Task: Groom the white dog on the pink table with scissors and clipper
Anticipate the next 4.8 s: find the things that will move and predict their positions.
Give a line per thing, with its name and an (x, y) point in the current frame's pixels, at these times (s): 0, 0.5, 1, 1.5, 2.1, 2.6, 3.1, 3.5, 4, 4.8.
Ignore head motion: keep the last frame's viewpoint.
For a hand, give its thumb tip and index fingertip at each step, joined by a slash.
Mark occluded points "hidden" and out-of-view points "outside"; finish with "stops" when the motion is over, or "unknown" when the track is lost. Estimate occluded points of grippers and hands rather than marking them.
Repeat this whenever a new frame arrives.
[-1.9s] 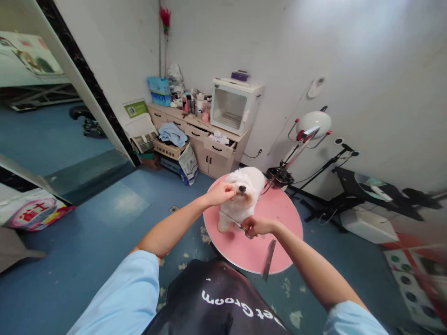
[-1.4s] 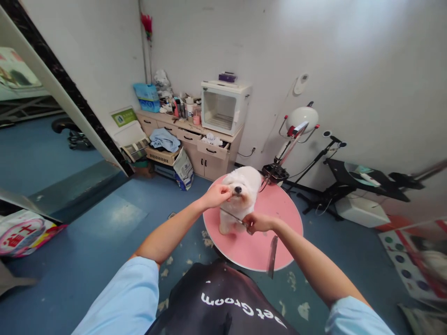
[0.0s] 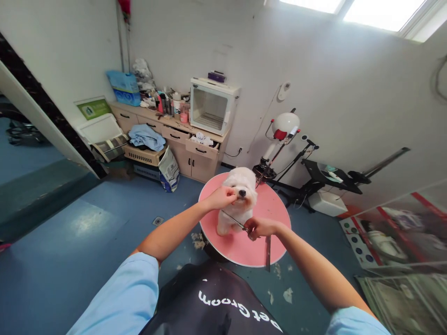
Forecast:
metal grooming scissors: (240, 222) (239, 220) (240, 219) (240, 219) (240, 218) (240, 219) (237, 222) (231, 229) (217, 220) (231, 225)
small white dog: (238, 195) (238, 194) (239, 195) (240, 195) (240, 195) (242, 196) (243, 196) (245, 197) (254, 201) (254, 198)

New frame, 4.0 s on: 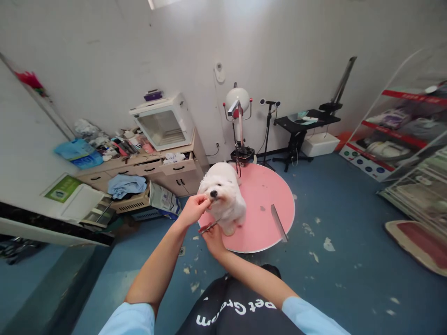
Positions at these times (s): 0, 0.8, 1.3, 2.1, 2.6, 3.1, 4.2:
metal grooming scissors: (208, 228) (220, 226) (227, 225) (221, 230) (219, 226) (217, 225) (214, 227)
small white dog: (223, 195) (223, 191) (221, 193) (219, 195) (218, 193) (215, 193) (211, 197)
left hand: (212, 201)/(209, 209) (205, 204)/(201, 212) (203, 205)/(200, 214) (203, 206)/(201, 216) (202, 207)/(200, 217) (201, 207)/(200, 217) (198, 213)/(198, 222)
right hand: (198, 232)/(206, 228) (216, 236)/(219, 227) (221, 231)/(223, 223) (212, 232)/(218, 227) (212, 233)/(218, 227) stops

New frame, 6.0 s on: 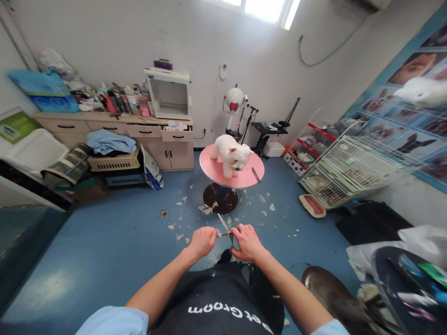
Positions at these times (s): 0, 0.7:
left hand: (215, 229)/(213, 239) (216, 243)/(214, 250)

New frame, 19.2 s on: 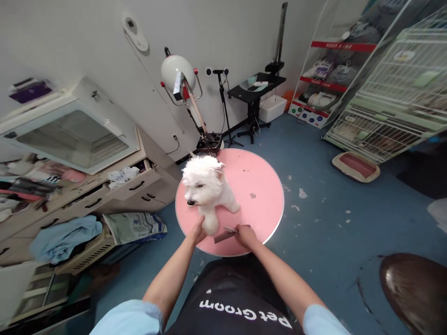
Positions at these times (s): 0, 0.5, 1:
metal grooming scissors: (232, 232) (236, 240) (221, 257)
metal grooming comb: (224, 236) (227, 233) (239, 244)
left hand: (206, 211)/(212, 208) (208, 228)/(212, 230) (210, 235)/(212, 241)
right hand: (235, 234)/(234, 233) (239, 243)/(240, 243) (220, 244)/(219, 249)

